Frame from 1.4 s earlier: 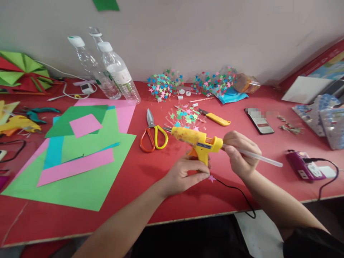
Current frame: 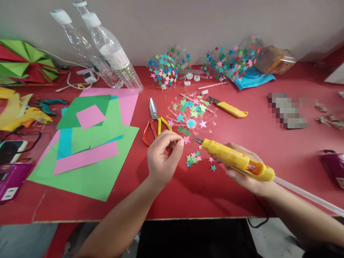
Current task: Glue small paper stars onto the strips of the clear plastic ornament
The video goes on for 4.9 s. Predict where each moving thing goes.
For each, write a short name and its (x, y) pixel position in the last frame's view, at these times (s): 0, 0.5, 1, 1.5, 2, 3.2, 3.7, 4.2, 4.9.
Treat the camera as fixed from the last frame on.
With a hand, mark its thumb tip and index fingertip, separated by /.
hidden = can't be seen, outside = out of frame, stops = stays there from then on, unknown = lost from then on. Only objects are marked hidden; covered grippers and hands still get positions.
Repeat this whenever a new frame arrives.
yellow hot glue gun: (236, 160) (232, 161) (232, 161) (232, 161) (231, 162) (217, 130) stops
small pink paper star: (187, 140) (191, 142) (189, 143) (189, 142) (189, 142) (203, 151) (201, 146) (202, 138) (200, 138)
left hand: (183, 141)/(184, 146) (185, 144)/(188, 149) (185, 144)/(187, 149) (185, 144)/(187, 149) (185, 145)/(188, 148) (202, 151)/(200, 155) (198, 147)/(197, 151) (199, 154)/(198, 133) (197, 151)/(200, 137)
right hand: (224, 171)/(222, 168) (223, 171)/(221, 171) (223, 169)/(226, 171) (222, 170)/(228, 172) (221, 169)/(227, 172) (212, 157)/(209, 154) (207, 149)/(207, 150) (211, 141)/(208, 145) (206, 139)/(204, 141)

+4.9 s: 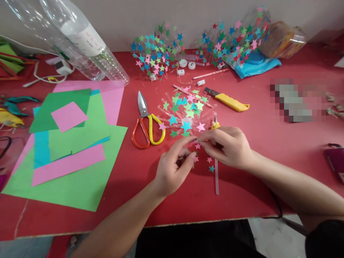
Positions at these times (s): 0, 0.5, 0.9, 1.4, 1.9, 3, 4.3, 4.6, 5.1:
small pink paper star: (196, 140) (194, 142) (192, 143) (190, 142) (189, 139) (193, 142) (194, 142) (192, 137) (192, 141)
left hand: (193, 154)/(196, 138) (194, 150)/(194, 141) (193, 143)/(191, 143) (191, 141)/(188, 141) (187, 138)/(186, 139) (192, 141)/(190, 146) (190, 147)/(195, 143) (186, 146)/(189, 134) (184, 149)/(180, 151)
right hand: (203, 141)/(201, 144) (200, 140)/(201, 141) (197, 143)/(197, 143) (200, 143)/(197, 145) (202, 143)/(198, 145) (201, 145)/(198, 145) (200, 146)/(200, 146) (201, 142)/(198, 138) (219, 133)/(213, 130)

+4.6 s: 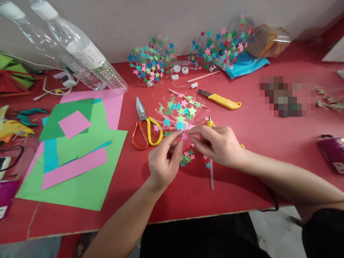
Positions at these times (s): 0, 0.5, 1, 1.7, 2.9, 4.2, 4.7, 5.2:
yellow hot glue gun: (210, 125) (210, 125) (210, 125) (210, 125) (210, 125) (211, 139) (251, 149) (225, 166)
small pink paper star: hidden hidden hidden hidden (198, 159) (193, 155) (181, 148) (179, 146)
left hand: (179, 144)/(182, 132) (178, 146)/(174, 148) (192, 156)/(190, 154) (186, 160)/(183, 155) (198, 164)/(197, 167) (190, 156)/(189, 164) (177, 150)/(179, 156) (177, 149)/(178, 155)
right hand: (193, 138)/(190, 135) (207, 129)/(201, 126) (211, 148)/(212, 148) (196, 159)/(198, 158) (204, 157)/(201, 160) (228, 149)/(221, 144) (229, 164)/(226, 151) (218, 182)/(215, 177)

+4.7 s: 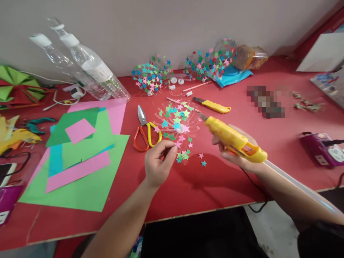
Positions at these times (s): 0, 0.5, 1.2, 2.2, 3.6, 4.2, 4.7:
yellow hot glue gun: (234, 140) (214, 156) (214, 155) (214, 155) (213, 130) stops
small pink paper star: (178, 145) (176, 143) (178, 144) (178, 144) (191, 151) (191, 151) (195, 136)
left hand: (174, 147)/(177, 152) (174, 146)/(176, 151) (176, 146)/(178, 152) (176, 146)/(177, 152) (188, 151)/(188, 157) (190, 151)/(190, 158) (193, 156)/(191, 137)
right hand: (218, 154)/(215, 144) (209, 170)/(208, 168) (206, 167)/(212, 168) (206, 167)/(209, 167) (208, 146)/(207, 144) (198, 153)/(196, 154) (203, 137)/(203, 137)

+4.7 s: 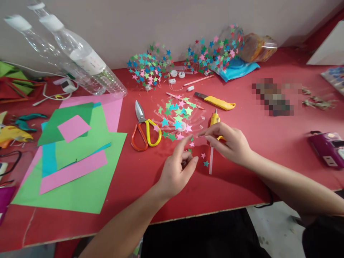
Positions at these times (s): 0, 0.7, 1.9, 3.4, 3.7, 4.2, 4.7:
small pink paper star: (198, 136) (194, 147) (192, 147) stops
left hand: (196, 157)/(193, 136) (193, 154)/(196, 144) (191, 148)/(191, 148) (190, 144)/(190, 147) (190, 144)/(190, 148) (191, 144)/(191, 146) (189, 144)/(191, 145)
right hand: (208, 137)/(207, 138) (201, 149)/(199, 150) (197, 149)/(195, 147) (199, 148)/(196, 149) stops

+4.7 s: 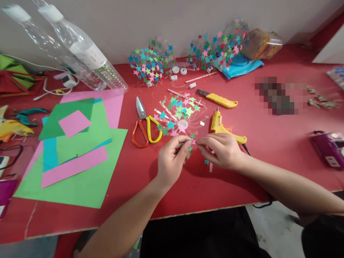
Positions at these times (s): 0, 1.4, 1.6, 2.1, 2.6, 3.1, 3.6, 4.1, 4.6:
small pink paper star: hidden (204, 153) (204, 153) (204, 153) (201, 154) (200, 154) (201, 154) (204, 163) (184, 148)
left hand: (190, 141)/(192, 142) (180, 149)/(184, 141) (194, 158)/(195, 159) (194, 153)/(195, 155) (200, 153)/(199, 157) (201, 156)/(198, 164) (200, 158)/(199, 162) (200, 163)/(201, 169) (179, 150)/(180, 157)
right hand: (201, 145)/(198, 146) (207, 143)/(201, 143) (208, 147)/(208, 150) (204, 151)/(207, 154) (207, 157)/(206, 160) (204, 156)/(203, 158) (206, 157)/(204, 156) (210, 156)/(206, 154) (228, 139)/(227, 133)

